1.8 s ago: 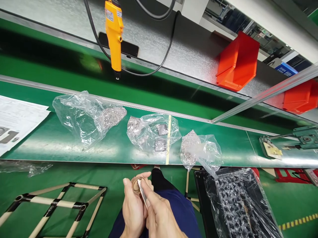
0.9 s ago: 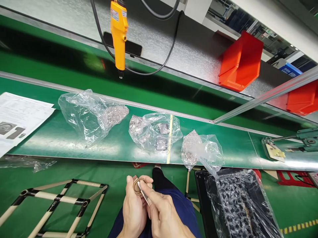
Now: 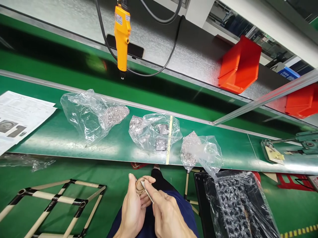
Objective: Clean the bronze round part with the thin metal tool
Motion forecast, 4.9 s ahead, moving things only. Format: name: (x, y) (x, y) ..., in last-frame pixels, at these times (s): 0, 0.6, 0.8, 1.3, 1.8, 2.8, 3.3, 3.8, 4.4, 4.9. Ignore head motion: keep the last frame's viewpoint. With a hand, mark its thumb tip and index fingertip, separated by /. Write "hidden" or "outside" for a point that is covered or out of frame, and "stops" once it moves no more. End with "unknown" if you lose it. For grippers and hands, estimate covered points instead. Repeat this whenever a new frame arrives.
thin metal tool: (148, 192) (148, 194) (148, 194) (148, 195) (147, 196) (146, 190) (145, 190) (148, 189) (146, 192) (143, 186)
left hand: (135, 173)/(151, 181) (135, 175)/(153, 182) (136, 174)/(154, 183) (136, 174)/(153, 186) (137, 174)/(155, 185) (136, 173)/(151, 183) (140, 171)/(150, 190) (137, 170)/(152, 177) (136, 172)/(150, 182) (132, 175)/(149, 180)

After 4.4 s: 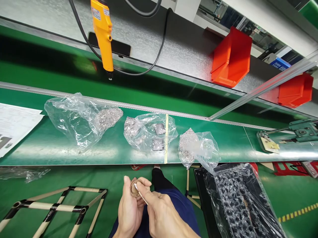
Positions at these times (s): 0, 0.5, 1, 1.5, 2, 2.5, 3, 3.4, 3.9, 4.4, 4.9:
left hand: (130, 176)/(146, 185) (126, 179)/(145, 182) (125, 180)/(145, 182) (125, 179)/(145, 184) (123, 178)/(144, 182) (125, 178)/(143, 186) (124, 179)/(145, 183) (126, 179)/(145, 185) (124, 180)/(145, 183) (126, 179)/(146, 186) (131, 177)/(146, 188)

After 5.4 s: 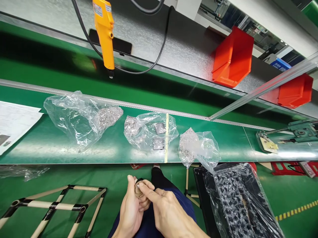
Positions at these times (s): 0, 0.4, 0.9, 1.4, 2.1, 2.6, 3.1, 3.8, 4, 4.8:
bronze round part: (139, 188) (141, 187) (140, 188) (143, 189) (142, 184) (142, 186) (143, 188) (144, 187) (144, 183) (142, 183)
thin metal tool: (142, 191) (141, 191) (146, 193) (144, 190) (146, 186) (145, 186) (145, 188) (144, 192) (147, 184) (145, 182)
left hand: (134, 175)/(150, 188) (137, 174)/(149, 191) (139, 176)/(153, 184) (143, 176)/(150, 194) (141, 172)/(150, 187) (142, 172)/(153, 186) (144, 173)/(146, 193) (145, 170)/(150, 191) (141, 168)/(154, 182) (138, 171)/(153, 177)
right hand: (152, 203)/(139, 183) (154, 205)/(138, 185) (153, 205)/(141, 182) (153, 208)/(143, 184) (154, 203)/(143, 179) (155, 204)/(143, 179) (158, 202)/(144, 182) (161, 200)/(142, 187) (164, 197)/(147, 178) (153, 203)/(144, 177)

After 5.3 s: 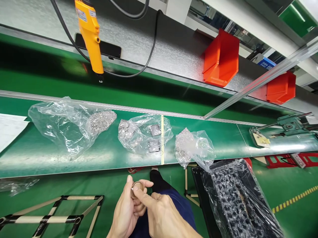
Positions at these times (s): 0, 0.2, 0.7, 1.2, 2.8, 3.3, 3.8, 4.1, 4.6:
bronze round part: (136, 189) (137, 189) (137, 189) (137, 191) hidden hidden (166, 164) (162, 173) (156, 182)
thin metal tool: (135, 192) (136, 191) (138, 191) (140, 191) hidden (175, 170) (182, 168) (164, 177) (156, 181)
right hand: (148, 211)/(135, 186) (147, 208)/(135, 185) (152, 205)/(137, 185) (153, 208)/(139, 185) unknown

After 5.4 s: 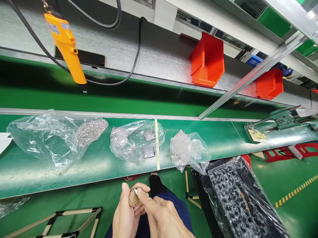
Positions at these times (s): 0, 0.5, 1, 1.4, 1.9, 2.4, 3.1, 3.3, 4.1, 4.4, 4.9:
bronze round part: (134, 196) (133, 197) (133, 197) (135, 198) (137, 202) (137, 204) (136, 202) stops
thin metal tool: (138, 194) (138, 197) (136, 198) (138, 197) (140, 199) (138, 202) (139, 202) (140, 198) (140, 198) stops
left hand: (127, 183)/(145, 191) (124, 185)/(142, 187) (125, 185)/(143, 191) (128, 183)/(147, 195) (133, 183)/(149, 201) (133, 184)/(148, 205) (136, 184)/(150, 193) (132, 183)/(148, 198) (131, 183)/(149, 197) (132, 183)/(148, 197) (129, 184)/(148, 197)
right hand: (147, 216)/(137, 190) (144, 219)/(135, 192) (144, 226)/(134, 192) (151, 226)/(138, 192) (155, 226)/(140, 194) (155, 226)/(137, 198) (151, 215)/(136, 196) (152, 215)/(138, 191) (150, 224)/(140, 193) (150, 221)/(139, 194) (145, 216)/(136, 195)

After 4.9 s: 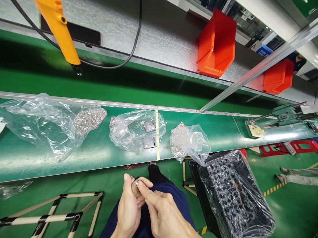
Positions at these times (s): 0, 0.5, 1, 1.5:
thin metal tool: (139, 188) (140, 197) (140, 188) (138, 189)

